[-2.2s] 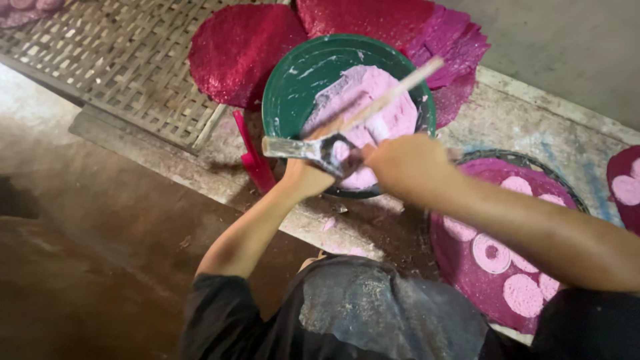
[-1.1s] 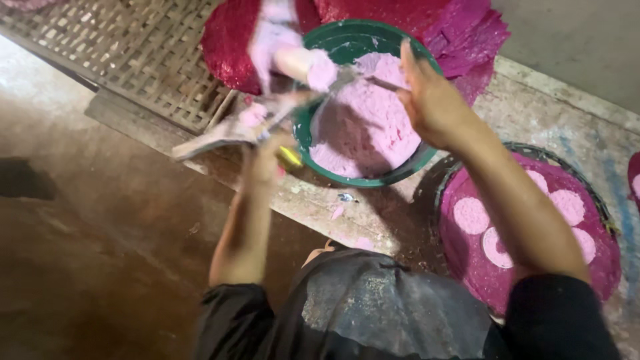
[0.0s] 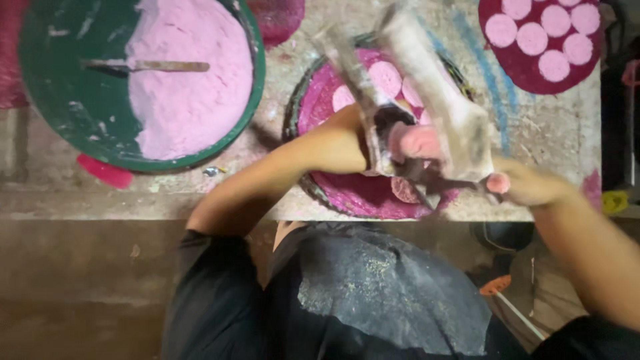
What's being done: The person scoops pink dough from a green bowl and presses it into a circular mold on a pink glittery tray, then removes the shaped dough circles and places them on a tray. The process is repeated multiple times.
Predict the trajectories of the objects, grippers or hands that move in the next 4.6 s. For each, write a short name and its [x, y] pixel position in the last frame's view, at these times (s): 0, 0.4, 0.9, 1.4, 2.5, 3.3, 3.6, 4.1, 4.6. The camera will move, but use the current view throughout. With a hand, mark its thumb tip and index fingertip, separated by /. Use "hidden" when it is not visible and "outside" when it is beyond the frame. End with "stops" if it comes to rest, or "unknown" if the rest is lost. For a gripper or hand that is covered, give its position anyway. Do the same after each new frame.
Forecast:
hand dough press with brass nozzle: [420, 145] [424, 153] [408, 143] [404, 133] [485, 154] [490, 154] [495, 155] [539, 149] [504, 172]
white ring mold: [368, 154] [368, 154] [368, 154] [368, 154] [368, 154] [369, 153] [368, 153] [262, 183] [269, 185]
left hand: [404, 159]/[418, 109] [344, 88]/[377, 63] [323, 74]/[341, 72] [324, 86]/[352, 92] [339, 170]/[346, 151] [365, 176]/[346, 124] [366, 173]/[347, 122] [273, 184]/[215, 162] [344, 177]/[346, 152]
right hand: [499, 164]/[432, 138] [480, 167]/[434, 177] [451, 163]/[439, 191] [448, 156]/[425, 167] [500, 203]/[463, 172] [498, 204]/[464, 167] [503, 204]/[466, 166] [507, 174]/[536, 167] [475, 193]/[529, 189]

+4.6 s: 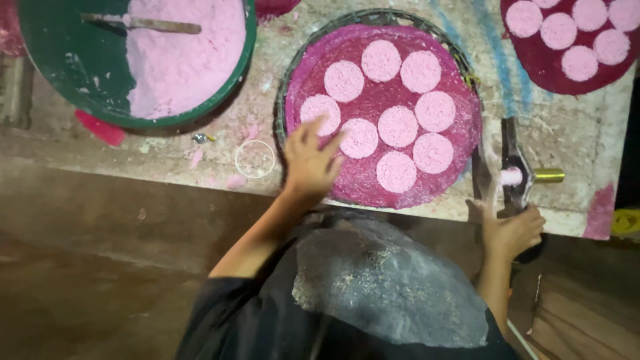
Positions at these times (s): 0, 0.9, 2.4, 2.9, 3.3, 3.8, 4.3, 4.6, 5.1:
hand dough press with brass nozzle: [511, 177] [514, 174] [514, 174] [514, 174] [512, 172] [507, 174] [567, 158] [455, 109] [397, 126]
white ring mold: [255, 159] [255, 159] [255, 159] [255, 159] [255, 159] [269, 145] [282, 133] [339, 142] [338, 141]
dark pink mesh sheet with dough circles: [383, 115] [381, 119] [545, 35] [533, 8] [509, 16] stops
round dark woven tray: [378, 108] [378, 108] [378, 108] [378, 108] [374, 121] [377, 107] stops
left hand: [338, 162]/[342, 137] [312, 97]/[308, 76] outside outside [304, 37]/[299, 20] [247, 143]/[237, 129] [283, 161]/[282, 156] [334, 158]/[336, 140] [327, 96]/[337, 80]
right hand: [477, 197]/[537, 199] [470, 110]/[482, 95] outside outside [477, 174]/[532, 137] [475, 210]/[539, 176] [561, 172]/[584, 137] [489, 167]/[469, 128] [474, 144]/[444, 159]

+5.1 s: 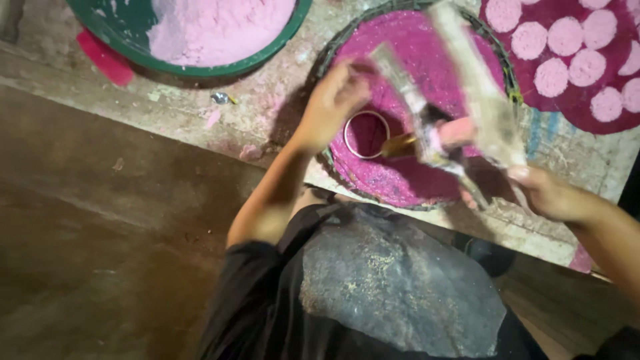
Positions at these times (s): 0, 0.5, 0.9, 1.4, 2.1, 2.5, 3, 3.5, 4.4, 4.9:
hand dough press with brass nozzle: [452, 133] [550, 150] [575, 182] [585, 187] [637, 226] [622, 220] [621, 217] [637, 220] [634, 204] [604, 162]
white ring mold: [367, 134] [377, 146] [375, 157] [401, 144] [416, 146] [423, 148] [408, 158] [429, 151] [342, 38] [383, 142]
round magenta mesh sheet: [415, 105] [407, 114] [406, 117] [414, 99] [404, 90] [398, 85] [386, 103] [412, 93] [418, 123] [419, 120]
left hand: [370, 85]/[379, 70] [359, 170]/[364, 161] [360, 206]/[376, 179] [390, 164]/[386, 162] unknown
right hand: [507, 165]/[465, 173] [563, 221]/[490, 169] [571, 251]/[502, 196] [576, 255]/[515, 206] [620, 290]/[585, 229] [594, 283]/[551, 222] [588, 280]/[549, 221] [596, 277]/[558, 219] [595, 262]/[557, 208] [578, 218]/[535, 170]

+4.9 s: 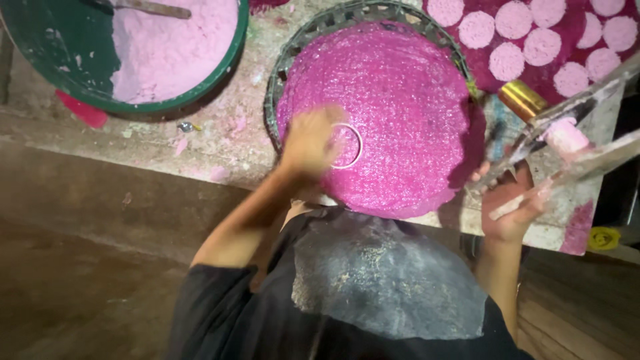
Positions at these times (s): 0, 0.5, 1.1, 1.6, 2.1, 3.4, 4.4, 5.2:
hand dough press with brass nozzle: [562, 138] [538, 129] [394, 149] [370, 116] [372, 113] [355, 99] [495, 115] [367, 113]
round magenta mesh sheet: [380, 120] [392, 126] [398, 113] [398, 113] [398, 113] [398, 113] [391, 115] [403, 111]
round dark woven tray: [370, 103] [378, 108] [383, 103] [383, 103] [383, 103] [383, 103] [387, 107] [388, 106]
left hand: [339, 135]/[338, 111] [337, 76]/[317, 30] [290, 60]/[352, 21] [262, 68]/[281, 60] [272, 64]/[293, 63] [271, 31]/[291, 26] [305, 97]/[298, 60] [262, 41]/[309, 28]
right hand: [550, 198]/[508, 154] [530, 193]/[495, 144] [454, 153]/[416, 173] [421, 119]/[424, 146] [414, 122]/[422, 150] [392, 113]/[385, 108] [523, 165]/[481, 132] [409, 106]/[400, 141]

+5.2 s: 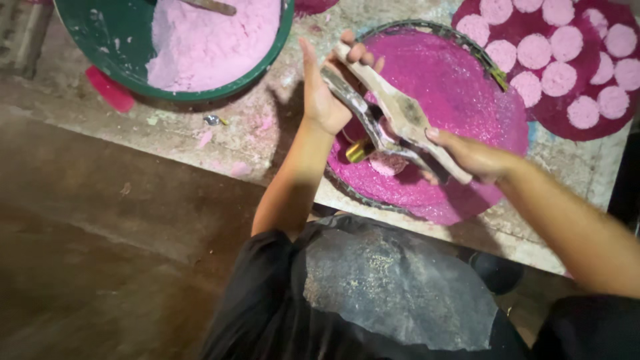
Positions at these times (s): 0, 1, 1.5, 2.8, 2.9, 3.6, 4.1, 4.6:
hand dough press with brass nozzle: [392, 125] [369, 92] [376, 92] [477, 118] [483, 125] [426, 143] [312, 273] [187, 138]
white ring mold: [358, 126] [358, 126] [358, 126] [361, 124] [361, 125] [376, 74] stops
left hand: [300, 45]/[347, 38] [276, 19]/[301, 43] [286, 24]/[310, 43] [346, 145]/[353, 112] [352, 146]/[349, 100] [397, 185]/[428, 115] [299, 271]/[312, 250] [233, 189]/[252, 174]
right hand: [433, 122]/[417, 155] [391, 96]/[400, 109] [400, 90]/[411, 111] [496, 139]/[454, 144] [502, 147]/[461, 149] [439, 198]/[447, 183] [352, 287]/[366, 251] [401, 206]/[411, 193]

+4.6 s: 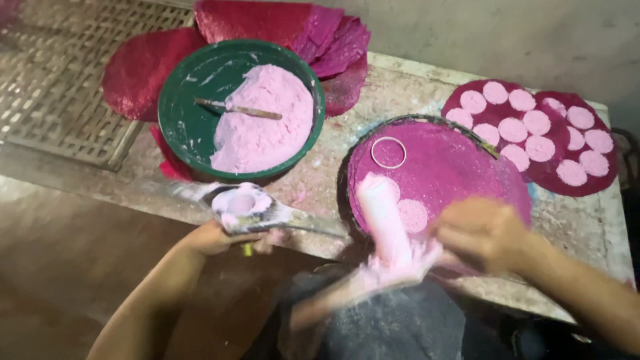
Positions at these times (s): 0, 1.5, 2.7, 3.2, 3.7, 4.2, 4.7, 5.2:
hand dough press with brass nozzle: [243, 206] [236, 203] [200, 150] [213, 138] [207, 132] [241, 142] [232, 139] [221, 135]
wooden-handled spatula: [238, 109] [238, 109] [249, 112] [257, 126] [280, 174] [267, 125] [212, 122] [211, 121]
left hand: [274, 252]/[290, 239] [237, 226]/[245, 220] [214, 167]/[219, 159] [234, 142]/[232, 137] [225, 132]/[206, 112] [250, 149]/[244, 118] [235, 149]/[236, 127] [224, 144]/[217, 105]
right hand: [430, 251]/[435, 240] [335, 185]/[344, 176] [274, 115]/[266, 107] [287, 131]/[282, 131] [303, 199]/[286, 180] [301, 136]/[298, 135] [275, 140]/[268, 132] [270, 141]/[266, 131]

